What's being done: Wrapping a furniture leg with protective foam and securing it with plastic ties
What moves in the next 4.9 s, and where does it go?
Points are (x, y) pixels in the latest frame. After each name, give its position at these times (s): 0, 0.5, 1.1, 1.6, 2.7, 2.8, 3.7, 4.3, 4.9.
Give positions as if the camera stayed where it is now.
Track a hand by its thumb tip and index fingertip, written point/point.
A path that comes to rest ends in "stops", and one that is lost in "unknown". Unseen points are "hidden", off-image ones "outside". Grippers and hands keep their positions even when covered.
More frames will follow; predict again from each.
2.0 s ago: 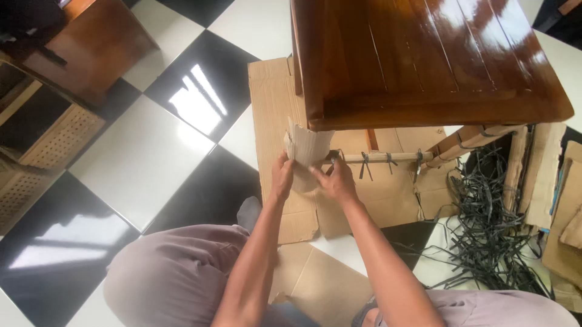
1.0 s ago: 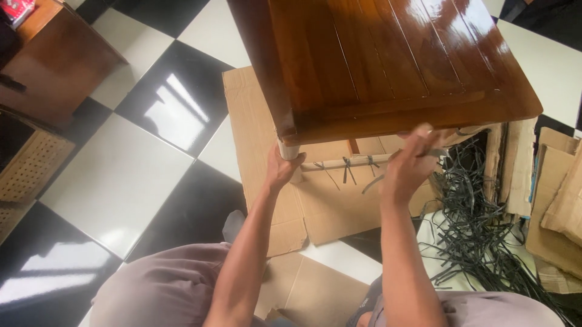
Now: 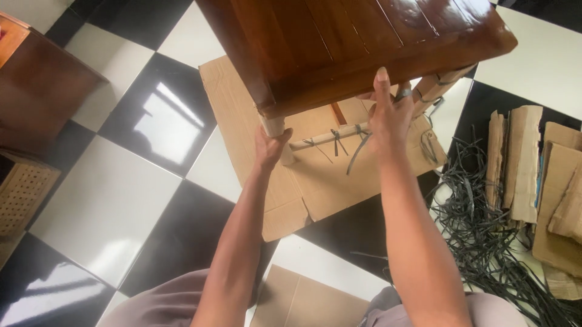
glossy wooden chair: (346, 59) (329, 48) (284, 56) (306, 92) stops
corrugated cardboard wrap piece: (274, 129) (298, 140) (329, 175) (344, 178) (335, 182) (335, 182) (338, 183) (340, 182) (345, 190)
black plastic tie: (360, 147) (385, 141) (405, 140) (399, 134) (359, 180) (358, 182) (300, 183) (307, 197) (330, 187)
large flat cardboard sheet: (314, 145) (313, 149) (304, 177) stops
left hand: (293, 132)/(282, 123) (322, 150)/(301, 121) (346, 183)/(328, 159) (367, 188)/(344, 163) (324, 177)/(328, 156) (321, 172)/(329, 155) (318, 168)/(317, 166) (331, 180)/(329, 179) (337, 191)/(334, 195)
right hand: (386, 74)/(395, 75) (405, 59)/(403, 73) (425, 64)/(420, 68) (378, 158)/(382, 162) (326, 180)/(351, 186) (325, 180)/(350, 186) (331, 181)/(354, 177) (340, 186)/(352, 189) (337, 202)/(336, 205)

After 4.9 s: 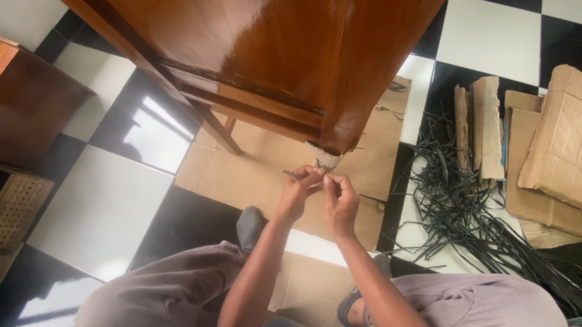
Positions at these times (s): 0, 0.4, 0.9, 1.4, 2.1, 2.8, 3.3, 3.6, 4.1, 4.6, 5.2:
black plastic tie: (316, 167) (319, 171) (320, 171) (323, 171) (325, 173) (328, 173) (326, 166) (324, 166) (327, 173) (333, 171) (334, 168)
left hand: (324, 170)/(322, 175) (327, 179)/(323, 180) (328, 188)/(324, 186) (327, 188)/(328, 179) (330, 184)/(329, 184) (326, 170)/(328, 173) (330, 174)/(329, 174) (330, 179)/(328, 175) (330, 183)/(326, 185) (322, 179)/(320, 181) (318, 173)/(317, 174)
right hand: (324, 179)/(324, 183) (318, 186)/(315, 191) (316, 179)/(323, 177) (330, 178)/(330, 181) (337, 184)/(328, 178) (335, 177)/(336, 176) (337, 176)/(337, 175) (338, 178)/(333, 178) (346, 178)/(341, 174) (351, 170)/(353, 174) (357, 164)/(358, 170)

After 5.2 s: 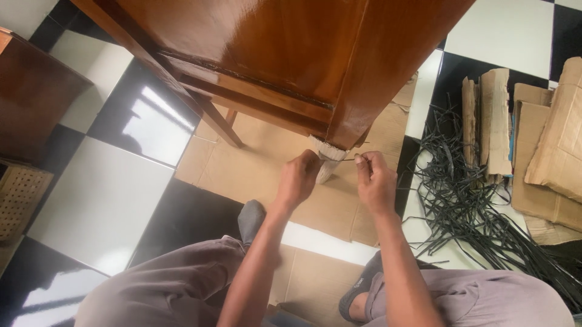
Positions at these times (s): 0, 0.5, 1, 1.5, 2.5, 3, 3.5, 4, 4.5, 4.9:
left hand: (319, 165)/(317, 166) (339, 179)/(340, 177) (341, 183)/(340, 179) (337, 187)/(336, 181) (334, 165)/(334, 171) (333, 167)/(333, 171) (332, 167)/(333, 170) (331, 170)/(333, 170) (334, 176)/(333, 171) (335, 176)/(333, 173)
right hand: (358, 156)/(359, 162) (337, 181)/(336, 186) (336, 177)/(341, 172) (339, 175)/(338, 174) (340, 173)/(336, 171) (338, 174)/(336, 172) (340, 170)/(339, 167) (342, 176)/(337, 172) stops

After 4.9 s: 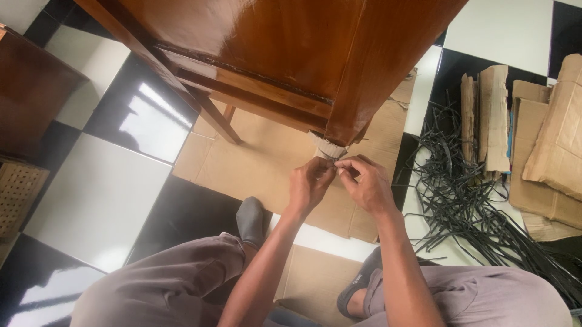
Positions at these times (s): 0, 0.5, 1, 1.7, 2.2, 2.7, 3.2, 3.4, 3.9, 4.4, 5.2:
black plastic tie: (335, 160) (335, 160) (336, 157) (357, 149) stops
black plastic tie: hidden hidden hidden hidden hidden hidden (407, 236) (404, 242) (339, 211) (338, 207) (353, 156)
left hand: (335, 172)/(333, 168) (334, 170)/(333, 169) (332, 169)/(332, 169) (335, 180)/(333, 180) (329, 210)/(329, 210) (328, 219)/(327, 218) (329, 219)/(329, 220) (330, 218)/(330, 220) (337, 198)/(338, 208) (335, 207)/(337, 211) (320, 149)/(324, 145)
right hand: (340, 172)/(336, 168) (345, 161)/(350, 158) (352, 156)/(362, 158) (401, 152)/(400, 149) (373, 220)/(378, 218) (368, 237)/(374, 227) (386, 240)/(392, 230) (387, 244)/(396, 238) (340, 221)/(335, 214) (347, 196)/(345, 194) (353, 153)/(352, 154)

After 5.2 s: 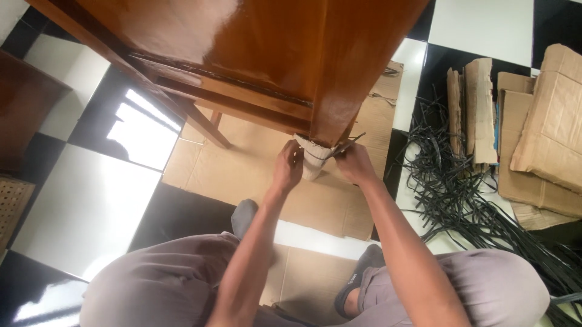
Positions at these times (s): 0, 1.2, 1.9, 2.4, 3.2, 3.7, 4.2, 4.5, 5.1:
black plastic tie: (335, 154) (314, 170) (323, 181) (321, 175) (320, 179) (318, 169) (319, 173) (318, 171) (314, 164)
left hand: (302, 149)/(306, 145) (314, 172)/(313, 171) (320, 181)/(317, 181) (325, 184)/(324, 182) (319, 179)/(324, 178) (323, 178)/(321, 176) (320, 173)/(317, 180) (312, 163)/(314, 171) (319, 172)/(317, 169)
right hand: (335, 152)/(335, 153) (322, 173)/(324, 173) (325, 185)/(322, 184) (335, 177)/(336, 178) (315, 175)/(315, 174) (326, 173)/(320, 170) (325, 177)/(320, 175) (322, 172)/(320, 175) (321, 171)/(319, 170)

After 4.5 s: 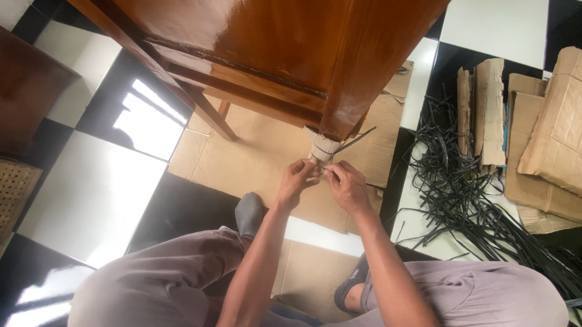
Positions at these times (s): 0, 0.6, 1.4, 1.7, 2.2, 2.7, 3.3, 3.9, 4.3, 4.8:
left hand: (317, 159)/(318, 167) (324, 168)/(322, 166) (320, 171)/(314, 176) (314, 171)/(309, 180) (312, 164)/(306, 177) (308, 161)/(303, 172) (314, 172)/(310, 183) (328, 181)/(317, 189) (332, 175)/(327, 187) (325, 165)/(320, 165)
right hand: (327, 169)/(325, 172) (326, 168)/(323, 167) (336, 167)/(335, 167) (338, 163)/(341, 164) (340, 160)/(345, 163) (338, 166)/(342, 166) (336, 163)/(333, 159) (327, 167)/(324, 159) (328, 170)/(323, 168) (325, 169)/(324, 165)

